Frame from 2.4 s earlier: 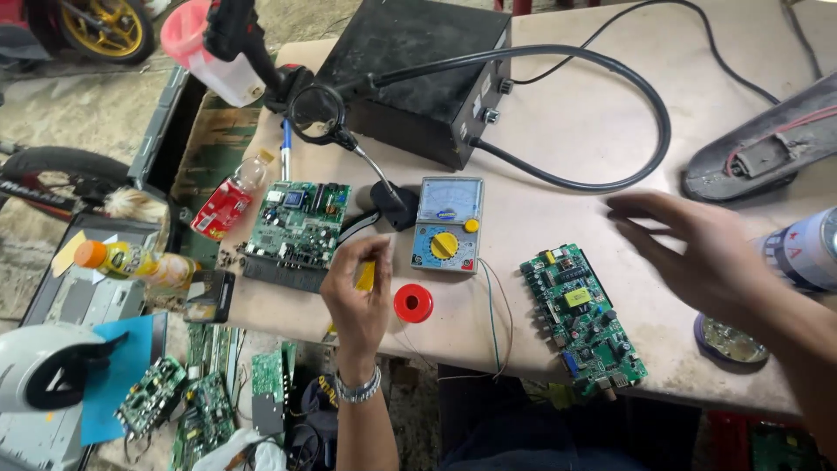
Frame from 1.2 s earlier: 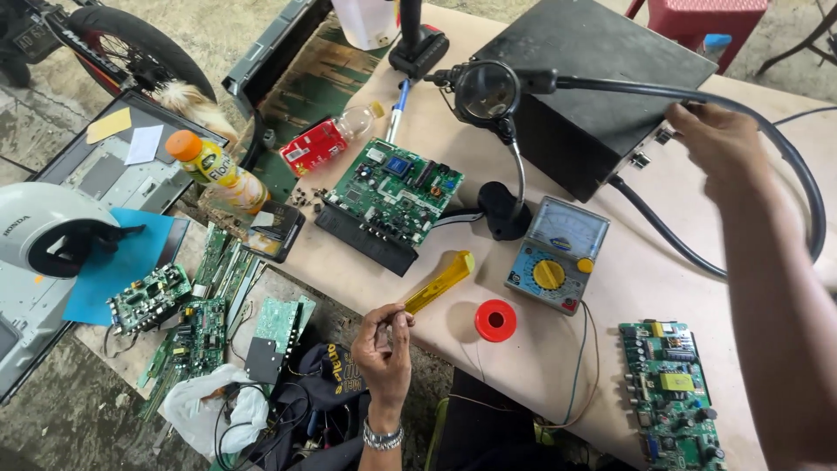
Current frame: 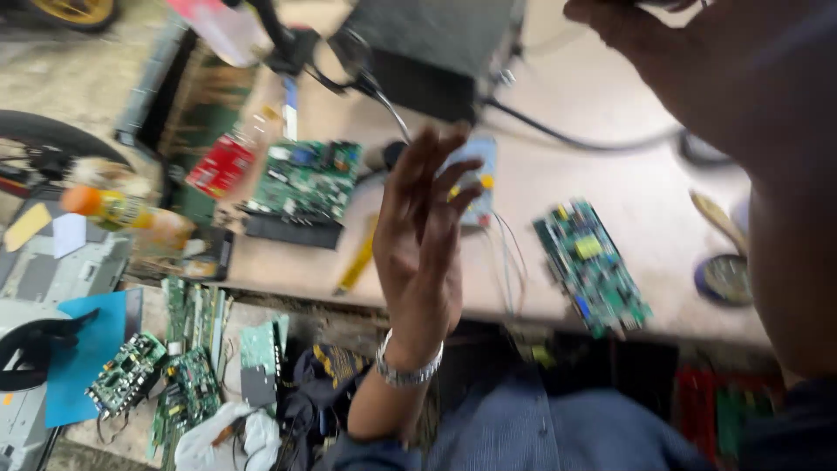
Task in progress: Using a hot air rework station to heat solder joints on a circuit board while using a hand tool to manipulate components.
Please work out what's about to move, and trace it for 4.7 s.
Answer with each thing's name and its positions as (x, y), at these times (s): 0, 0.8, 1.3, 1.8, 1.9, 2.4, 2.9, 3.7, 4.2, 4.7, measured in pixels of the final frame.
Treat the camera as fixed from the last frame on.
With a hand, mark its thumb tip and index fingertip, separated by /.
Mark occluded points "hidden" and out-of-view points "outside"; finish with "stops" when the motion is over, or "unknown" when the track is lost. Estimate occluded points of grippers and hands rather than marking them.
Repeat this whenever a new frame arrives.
black hot air gun handpiece: (654, 4) (319, 123) (389, 41) outside outside (408, 177) (412, 170) (519, 186) (523, 227) (521, 211)
gray desk lamp with exposed wires: (706, 147) (706, 147) (706, 147) (706, 147) (706, 147) (799, 106) (778, 76) outside stops
left hand: (450, 208)/(427, 140) (264, 205)/(284, 100) unknown
right hand: (599, 54)/(739, 95) (638, 221)/(685, 178) unknown

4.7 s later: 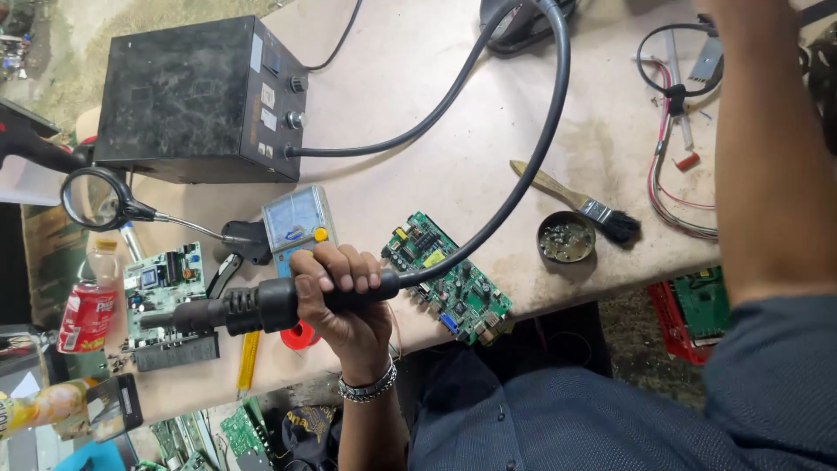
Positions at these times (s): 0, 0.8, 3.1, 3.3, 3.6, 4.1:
black hot air gun handpiece: (268, 305) (280, 364) hidden (550, 113) (569, 103) (570, 134)
left hand: (299, 275)/(323, 292) (346, 330)/(355, 338) unknown
right hand: (700, 7)/(694, 1) (603, 123)/(571, 95) unknown

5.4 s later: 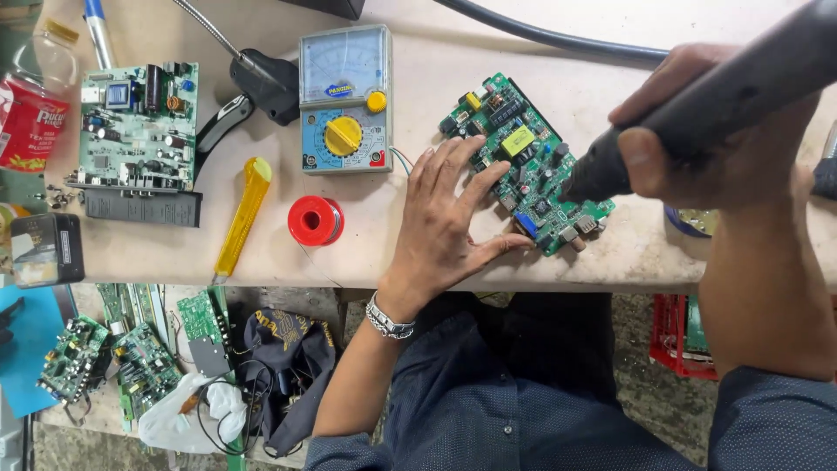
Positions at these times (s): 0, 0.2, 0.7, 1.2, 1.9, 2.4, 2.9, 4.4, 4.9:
black hot air gun handpiece: (706, 111) (710, 100) (759, 68) (731, 50) (728, 43) (749, 47) (756, 58) (812, 77) (818, 36)
green circuit board with yellow transformer: (527, 164) (528, 159) (536, 147) (536, 143) (534, 142) (533, 142) (537, 148) (542, 143) (542, 143)
left hand: (532, 240)/(506, 161) (541, 235)/(504, 163) (592, 203)/(514, 156) (526, 191)/(473, 124) (527, 188)/(473, 121) (527, 187)/(472, 121) (520, 185)/(473, 123) outside outside
right hand: (624, 124)/(628, 104) (673, 85)/(672, 77) (754, 21)/(736, 36) (644, 52)/(659, 69) (645, 47)/(658, 70) (684, 31)/(688, 59) (697, 43)/(706, 46) (819, 24)/(786, 35) (784, 9)/(770, 23)

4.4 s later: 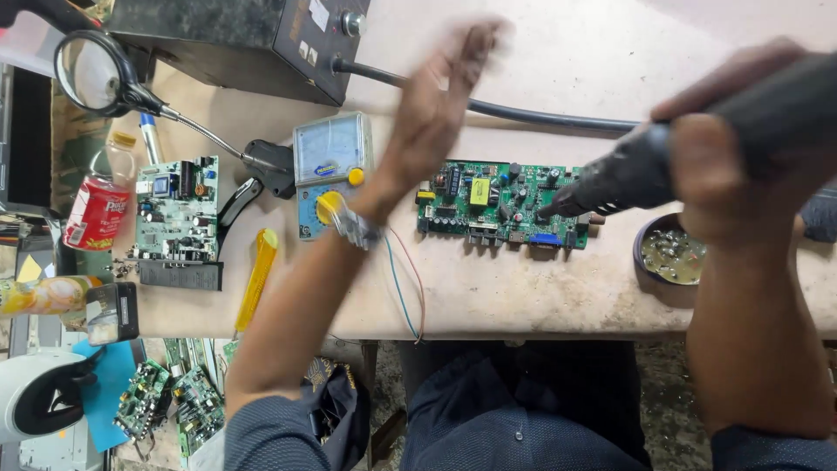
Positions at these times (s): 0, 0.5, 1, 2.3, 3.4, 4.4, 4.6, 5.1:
black hot air gun handpiece: (700, 150) (696, 115) (673, 160) (621, 129) (623, 117) (616, 119) (616, 119) (611, 124)
left hand: (475, 44)/(492, 30) (376, 110)/(435, 68) (453, 154)/(546, 148) (441, 245)/(435, 213) (456, 241)/(439, 212) stops
right hand: (687, 108)/(674, 112) (654, 97)/(657, 103) (745, 86)/(699, 98) (561, 125)/(578, 134) (553, 124)/(591, 142) (546, 129)/(576, 149) (546, 127)/(572, 145) (544, 132)/(570, 152)

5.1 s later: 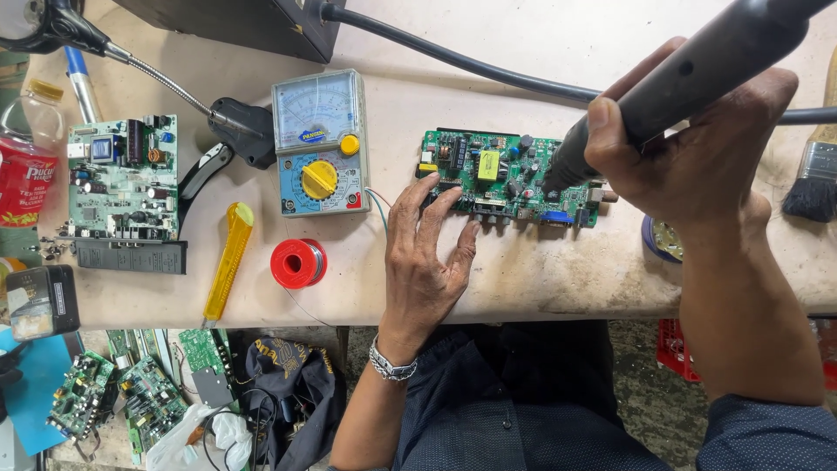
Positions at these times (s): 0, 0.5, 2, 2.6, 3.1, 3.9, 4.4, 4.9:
black hot air gun handpiece: (670, 94) (680, 88) (668, 92) (679, 83) (677, 88) (688, 86) (643, 157) (645, 150)
left hand: (470, 222)/(457, 191) (470, 222)/(457, 191) (471, 221)/(458, 192) (469, 221)/(458, 191) (469, 221)/(457, 192) (463, 219)/(455, 191) (308, 310)/(304, 294) (234, 294)/(208, 280)
right hand: (593, 101)/(614, 125) (605, 92)/(629, 112) (595, 101)/(620, 123) (606, 90)/(627, 112) (609, 94)/(633, 115) (617, 89)/(637, 115) (642, 152)/(621, 152) (659, 120)/(655, 114)

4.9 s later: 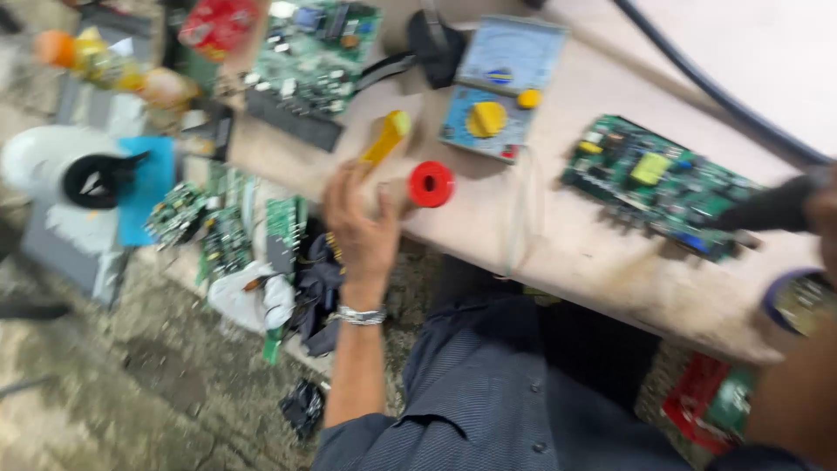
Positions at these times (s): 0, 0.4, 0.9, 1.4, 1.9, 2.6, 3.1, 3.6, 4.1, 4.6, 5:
black hot air gun handpiece: (785, 209) outside outside outside outside outside outside outside outside outside outside
yellow utility knife: (379, 147) (367, 152) (441, 163) (547, 139) (586, 134) (583, 135) (585, 135) (587, 136) (587, 135) (587, 178) (555, 207)
left hand: (381, 185)/(363, 164) (375, 169)/(365, 145) (457, 191)/(452, 155) (560, 169)/(567, 127) (600, 160)/(607, 123) (594, 161)/(601, 124) (596, 159)/(606, 120) (596, 159)/(606, 118) (595, 159)/(605, 118) (613, 189)/(614, 160) (597, 201)/(579, 185)
right hand: (819, 187)/(817, 178) outside (791, 146)/(803, 165) (788, 124)/(794, 154) (823, 146)/outside outside (821, 188)/outside outside (788, 155)/outside (802, 151)/outside (823, 159)/outside

